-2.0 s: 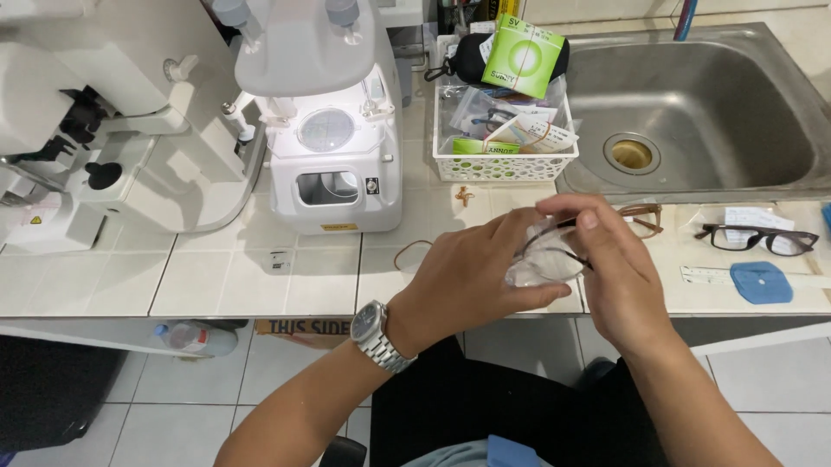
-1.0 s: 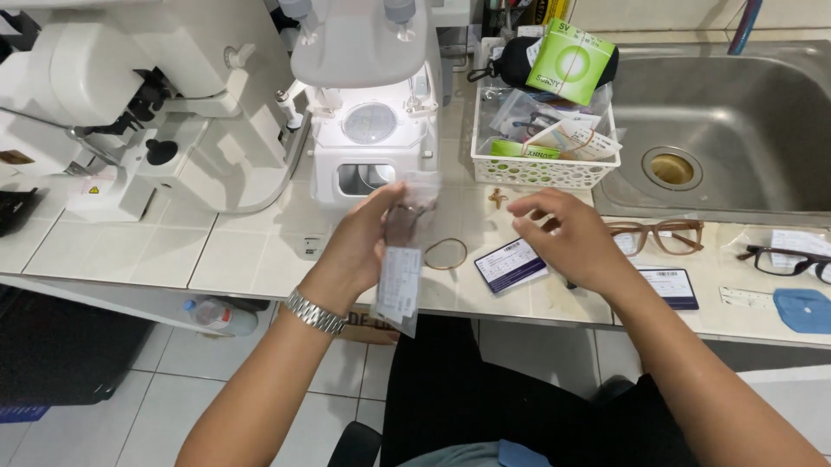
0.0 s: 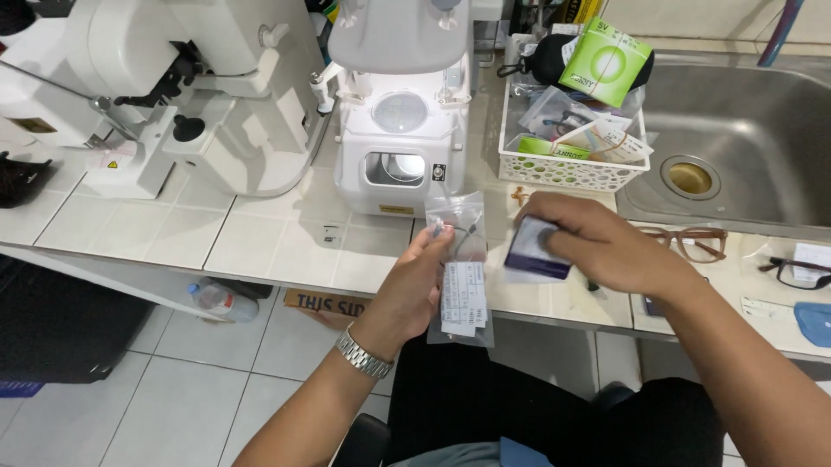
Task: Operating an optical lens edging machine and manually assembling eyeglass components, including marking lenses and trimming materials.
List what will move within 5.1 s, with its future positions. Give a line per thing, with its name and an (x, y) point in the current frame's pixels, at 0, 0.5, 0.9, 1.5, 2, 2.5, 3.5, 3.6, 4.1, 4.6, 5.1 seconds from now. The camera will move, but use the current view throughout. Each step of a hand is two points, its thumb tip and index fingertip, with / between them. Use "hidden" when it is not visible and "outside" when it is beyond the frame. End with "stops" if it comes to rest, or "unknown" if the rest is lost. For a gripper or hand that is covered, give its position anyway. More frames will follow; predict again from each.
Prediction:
clear bag with eyeglasses and label: (458, 270) (468, 382) (429, 357) (383, 353) (346, 418) (296, 439) (276, 419) (269, 420) (322, 411) (390, 417) (363, 420)
white and purple lens packet: (538, 249) (450, 363) (425, 369) (380, 362) (315, 466) outside outside outside (304, 463) (360, 463) (344, 466)
rubber band: (469, 247) (469, 247) (465, 250) (438, 309) (407, 375) (377, 416) outside outside outside outside (347, 462)
left hand: (444, 233)/(455, 230) (429, 276)/(473, 283) (432, 333)/(439, 326) (382, 326)/(404, 321) (351, 449)/(390, 425) (302, 460)/(354, 427) (290, 422)/(301, 411) (285, 420)/(296, 419) (324, 448)/(342, 427) outside outside
right hand: (544, 247)/(508, 232) (439, 330)/(424, 330) (487, 255)/(480, 245) (439, 315)/(436, 323) (461, 360)/(459, 325) (354, 433)/(351, 426) outside/(334, 443) outside/(336, 457) (329, 461)/(331, 432) (375, 450)/(381, 432) outside/(364, 440)

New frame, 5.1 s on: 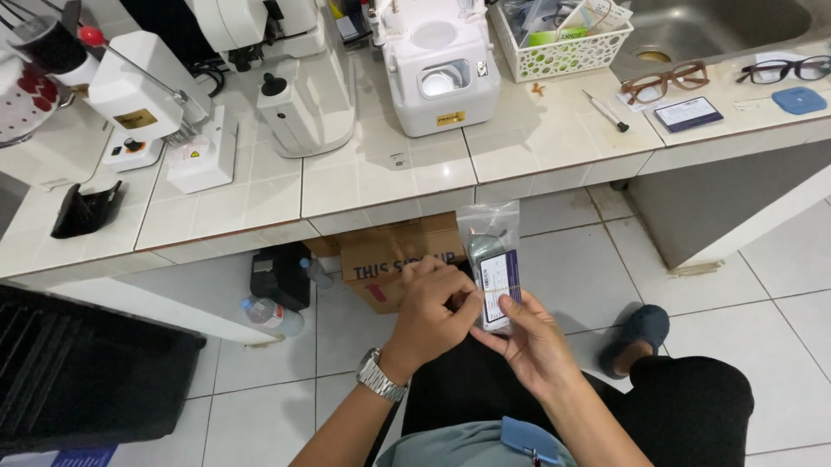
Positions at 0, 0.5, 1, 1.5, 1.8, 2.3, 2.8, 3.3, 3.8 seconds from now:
clear bag with eyeglasses and label: (493, 266) (483, 285) hidden hidden hidden hidden hidden hidden hidden
white and purple lens packet: (500, 287) (478, 298) hidden hidden hidden hidden hidden hidden hidden
white and purple lens packet: (688, 114) (688, 114) (688, 114) (688, 114) (687, 123) (727, 77) (686, 80) (565, 139) (576, 124)
small silver screwdriver: (605, 110) (605, 110) (605, 110) (605, 110) (605, 110) (608, 94) (598, 100) (516, 105) hidden
brown eyeglass frame: (665, 82) (665, 82) (665, 82) (665, 82) (665, 82) (665, 82) (652, 77) (546, 124) (556, 102)
left hand: (477, 295)/(469, 311) (466, 293)/(471, 286) (431, 239)/(425, 244) unknown
right hand: (504, 300)/(498, 286) (485, 323)/(481, 312) (668, 323)/(650, 308) (729, 101)/(709, 83) (697, 140)/(676, 109) (726, 78)/(717, 73) (680, 66)/(677, 67) (574, 118)/(580, 132) (573, 109)/(576, 99)

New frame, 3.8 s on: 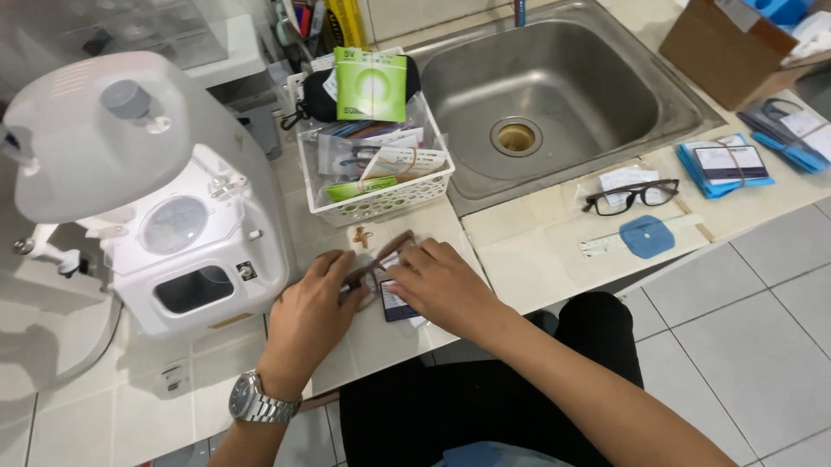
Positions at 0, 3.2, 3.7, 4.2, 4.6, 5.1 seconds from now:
white and purple lens packet: (400, 300) (371, 313) stops
brown eyeglass frame: (377, 263) (338, 274) stops
black eyeglass frame: (632, 197) (632, 197) (632, 197) (629, 195) (541, 224) (490, 257)
clear bag with white paper slip: (627, 182) (627, 182) (627, 182) (624, 183) (555, 229) (522, 231)
blue-tinted lens: (647, 236) (647, 236) (645, 239) (661, 236) (599, 267) (559, 269)
right hand: (390, 287)/(394, 271) (670, 285)/(662, 269) (637, 256)/(634, 209) (665, 229)/(647, 221) (601, 260)/(577, 251) (566, 267)/(545, 251)

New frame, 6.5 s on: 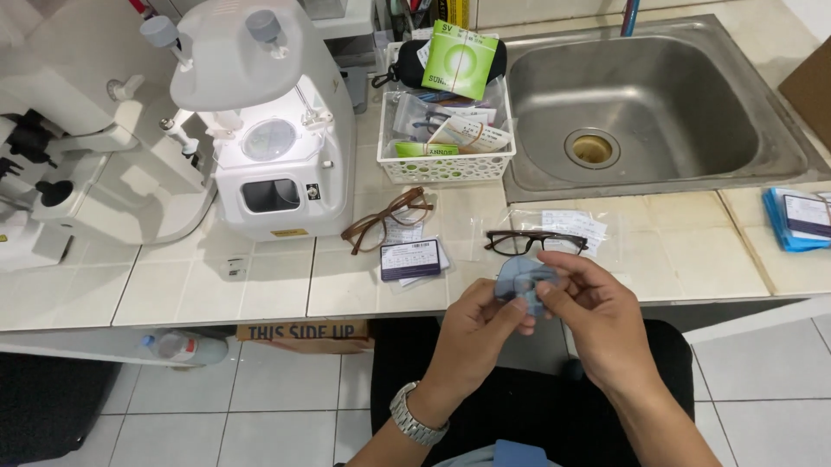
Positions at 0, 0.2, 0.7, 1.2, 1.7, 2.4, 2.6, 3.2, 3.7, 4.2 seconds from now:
blue-tinted lens: (525, 284) (511, 292) (501, 302) (506, 255) (434, 252) (419, 258) (411, 244) (422, 227) (288, 325) (244, 335)
gray marker with black cap: hidden hidden hidden hidden hidden outside outside (502, 292) (419, 378) (390, 374)
left hand: (524, 302)/(533, 291) (512, 307)/(519, 299) (493, 311)/(519, 282) (493, 270)/(490, 247) (435, 259)/(439, 255) (424, 262)/(424, 258) (413, 250)/(415, 245) (427, 247)/(415, 216) (285, 374)/(223, 344) (235, 393)/(161, 385)
right hand: (539, 289)/(537, 256) (529, 300)/(526, 266) (537, 286)/(522, 265) (517, 278)/(522, 276) (501, 166)/(490, 180) outside outside (452, 238)/(450, 241) (362, 296)/(365, 325) (340, 302)/(337, 297)

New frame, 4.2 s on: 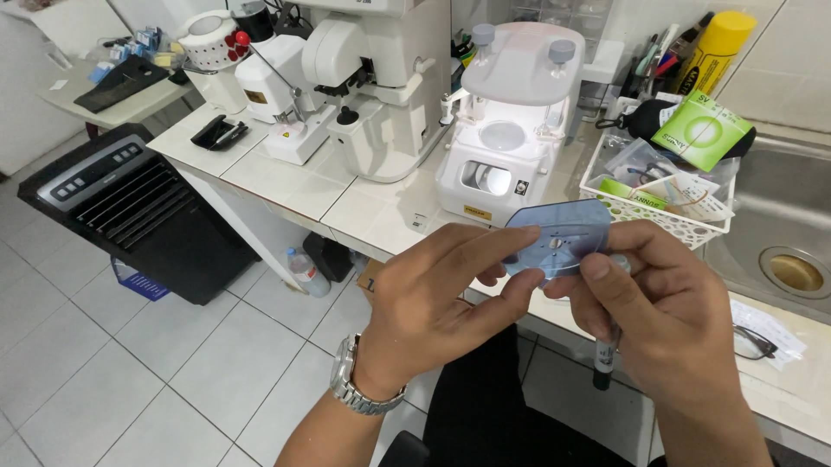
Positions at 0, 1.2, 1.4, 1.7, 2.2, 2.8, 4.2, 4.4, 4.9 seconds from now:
blue-tinted lens: (557, 239) (563, 247) (563, 248) (564, 249) stops
left hand: (536, 272)/(525, 237) (551, 275)/(537, 245) (551, 277)/(535, 247) (553, 277)/(537, 246) stops
right hand: (596, 258)/(585, 256) (596, 270)/(591, 268) (597, 271)/(594, 272) (597, 271)/(597, 273) (607, 270)/(605, 270) (606, 271)/(607, 273) (605, 273)/(603, 274) stops

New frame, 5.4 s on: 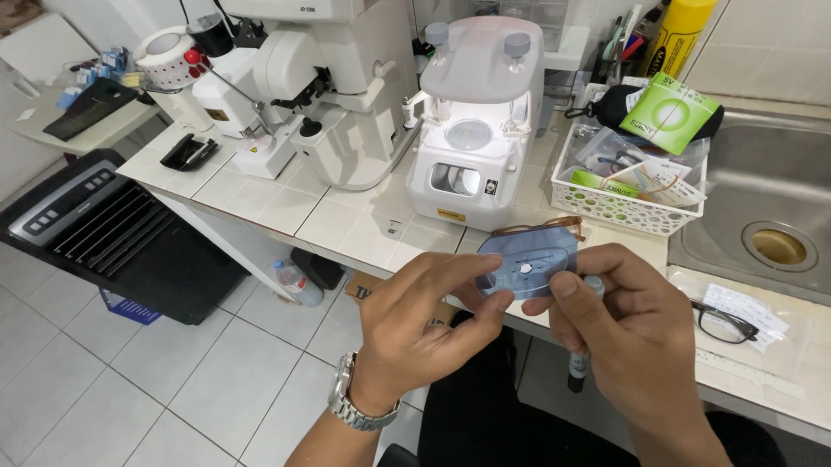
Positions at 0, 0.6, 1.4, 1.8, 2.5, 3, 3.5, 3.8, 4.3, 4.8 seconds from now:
blue-tinted lens: (527, 263) (528, 264) (531, 267) (533, 272) (525, 273) (513, 271) (590, 272) (652, 273) (612, 256) (510, 247)
gray marker with black cap: (583, 337) (583, 337) (579, 333) (572, 330) (566, 328) (558, 439) (774, 403) outside outside (665, 202)
left hand: (508, 293)/(492, 263) (509, 293)/(493, 262) (513, 295)/(498, 264) (514, 302)/(496, 266) (522, 289)/(505, 268) (509, 281)/(500, 267) (589, 281)/(576, 263) (648, 284)/(633, 266) (608, 268)/(593, 249) (503, 259)/(495, 240)
right hand: (563, 279)/(564, 282) (563, 278)/(560, 284) (561, 279)/(565, 286) (562, 285)/(565, 289) (555, 285)/(551, 288) (551, 446)/(537, 408) (749, 423)/(713, 383) outside outside (675, 210)/(640, 184)

